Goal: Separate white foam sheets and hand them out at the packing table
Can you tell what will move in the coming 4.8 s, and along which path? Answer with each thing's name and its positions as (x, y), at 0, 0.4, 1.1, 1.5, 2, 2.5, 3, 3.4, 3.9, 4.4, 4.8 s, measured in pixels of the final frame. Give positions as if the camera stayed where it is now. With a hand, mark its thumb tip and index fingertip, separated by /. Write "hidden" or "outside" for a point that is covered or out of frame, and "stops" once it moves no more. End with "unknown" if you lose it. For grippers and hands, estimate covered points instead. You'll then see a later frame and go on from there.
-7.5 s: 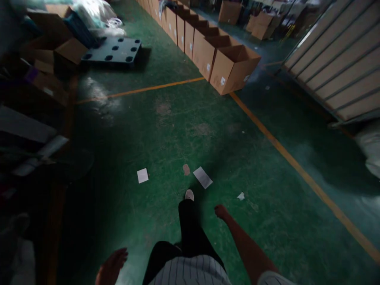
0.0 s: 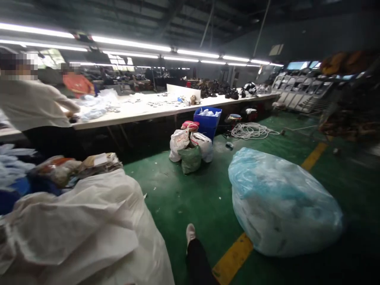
small white foam sheets: hidden hidden (165, 138) (152, 116) (143, 109) (148, 106) (157, 105) (162, 109) (163, 107) (162, 108) (162, 104)
long white foam sheet: hidden hidden (163, 137) (151, 115) (145, 106) (148, 102) (169, 100) (171, 106) (172, 105) (166, 106) (166, 101)

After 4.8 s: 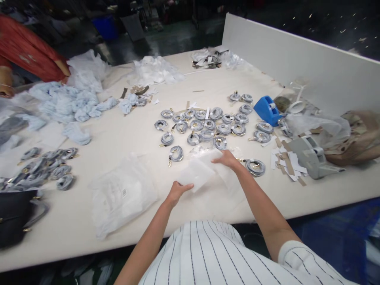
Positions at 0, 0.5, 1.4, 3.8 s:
small white foam sheets: (195, 175) (178, 171) stops
long white foam sheet: (218, 168) (239, 176) (231, 194) hidden
left hand: (194, 185)/(192, 179) (179, 179)/(165, 173) (218, 195)/(217, 188) (47, 253)/(59, 241)
right hand: (211, 162)/(213, 157) (243, 161)/(244, 157) (250, 195)/(252, 195) (70, 240)/(85, 229)

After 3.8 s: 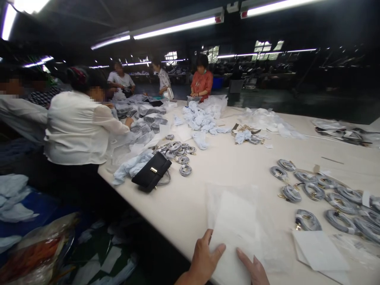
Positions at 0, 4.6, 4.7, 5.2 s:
small white foam sheets: (319, 252) (215, 139) (219, 140) (229, 164)
stack of large white foam sheets: (235, 234) hidden (148, 137) (173, 134)
right hand: (240, 249)/(232, 242) (209, 131)/(209, 131) (210, 131)/(210, 131) (217, 151)/(228, 154)

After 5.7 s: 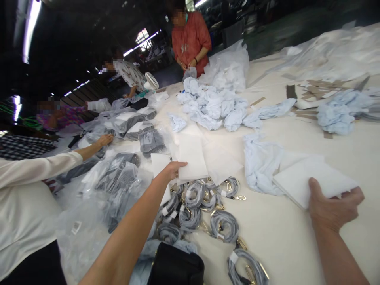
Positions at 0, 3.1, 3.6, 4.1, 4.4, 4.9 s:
small white foam sheets: (312, 182) hidden hidden hidden hidden (310, 219)

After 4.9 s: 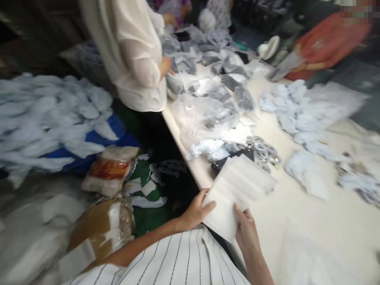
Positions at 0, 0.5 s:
stack of large white foam sheets: (235, 196) (247, 210)
left hand: (215, 202)/(214, 193) (228, 205)/(224, 196)
right hand: (236, 204)/(235, 197) (282, 223)/(276, 211)

